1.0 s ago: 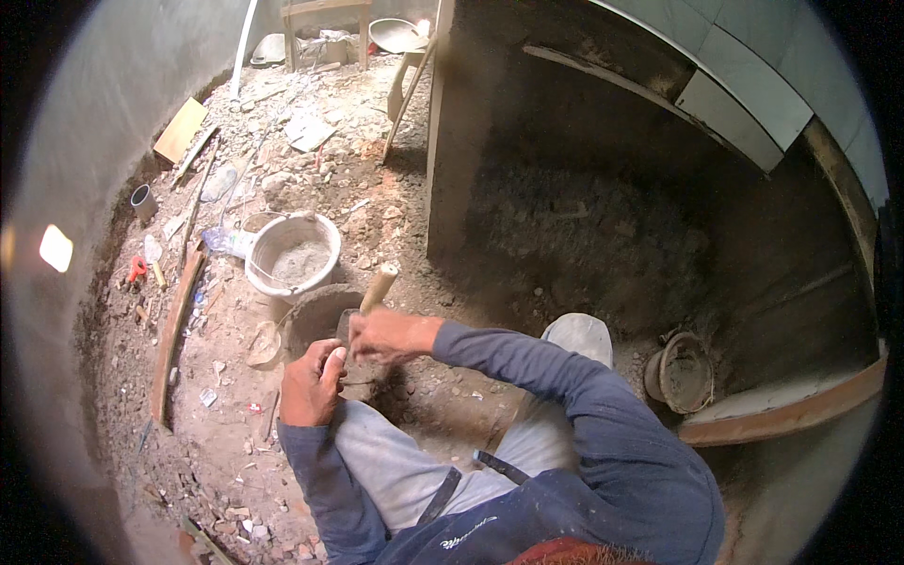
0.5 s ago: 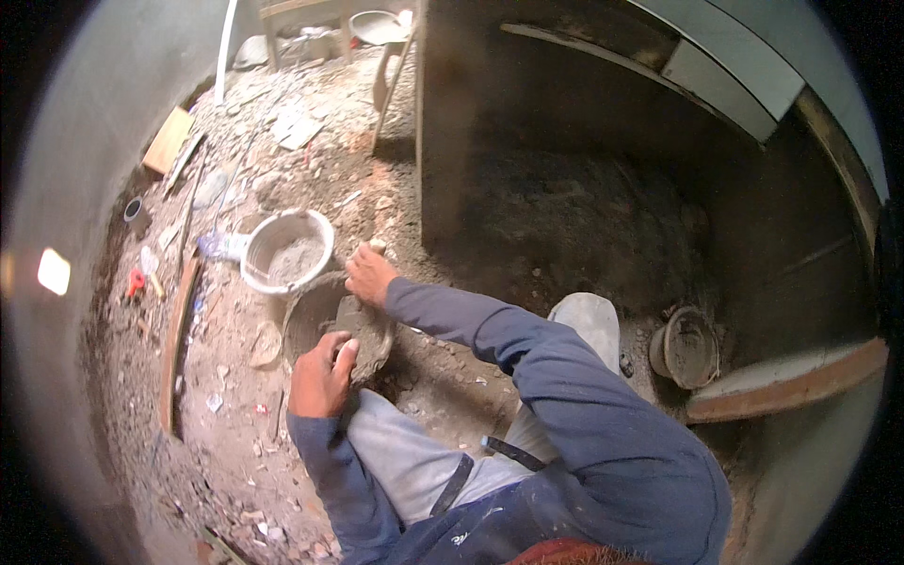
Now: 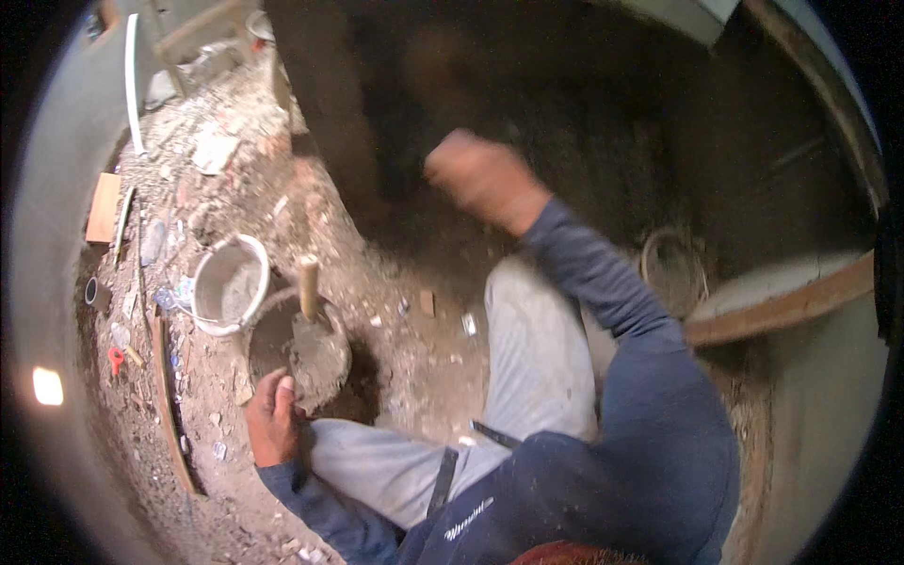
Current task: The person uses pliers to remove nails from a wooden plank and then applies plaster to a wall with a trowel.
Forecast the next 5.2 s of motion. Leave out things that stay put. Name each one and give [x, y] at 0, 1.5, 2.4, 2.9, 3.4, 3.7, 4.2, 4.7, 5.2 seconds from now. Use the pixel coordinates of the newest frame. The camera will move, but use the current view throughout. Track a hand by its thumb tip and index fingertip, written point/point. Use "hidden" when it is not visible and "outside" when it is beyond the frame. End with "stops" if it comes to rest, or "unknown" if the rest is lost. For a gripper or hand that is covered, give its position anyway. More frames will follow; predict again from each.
metal putty knife: hidden [611, 162] outside [607, 3] outside outside outside [519, 161] [414, 232]
left hand: [287, 380]/[288, 374] [387, 372]/[374, 369] [391, 364]/[377, 364] [392, 362]/[377, 361] [397, 356]/[381, 354] [405, 353]/[388, 351] [398, 358]/[380, 361] [391, 369]/[373, 367] [403, 362]/[388, 362]
right hand: [446, 184]/[445, 178] [612, 191]/[611, 178] [616, 12]/outside [615, 28]/[618, 8] outside outside [590, 39]/[587, 23] [528, 183]/[539, 179] [428, 237]/[446, 218]

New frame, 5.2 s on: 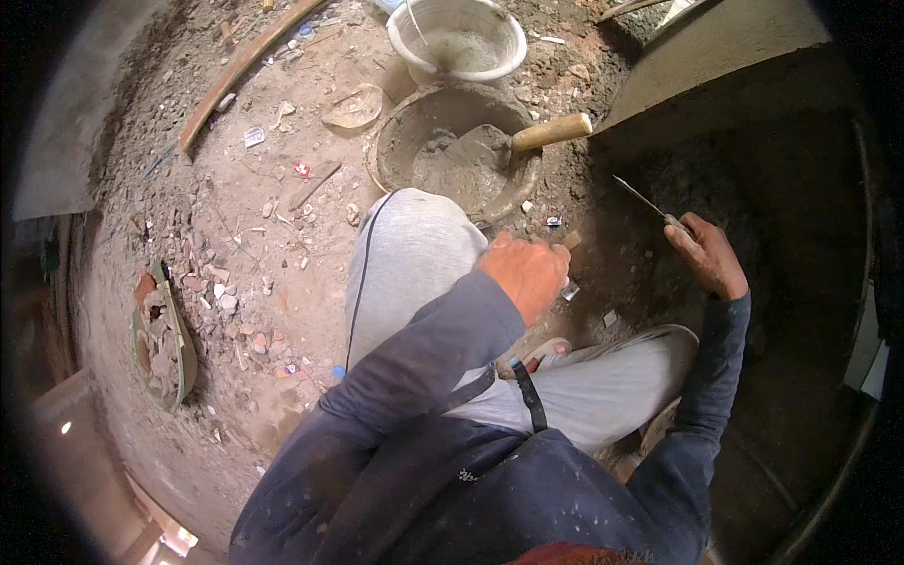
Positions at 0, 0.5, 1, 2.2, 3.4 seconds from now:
metal putty knife: [658, 210] [557, 204] [639, 233] [614, 228] [627, 227]
left hand: [561, 282]/[546, 266] [471, 192]/[466, 166] [371, 176]/[369, 191] [378, 54]/[382, 38] [545, 86]/[547, 80]
right hand: [670, 232]/[681, 233] [562, 215]/[556, 231] [650, 264]/[626, 273] [608, 268]/[623, 262] [622, 263]/[637, 254]

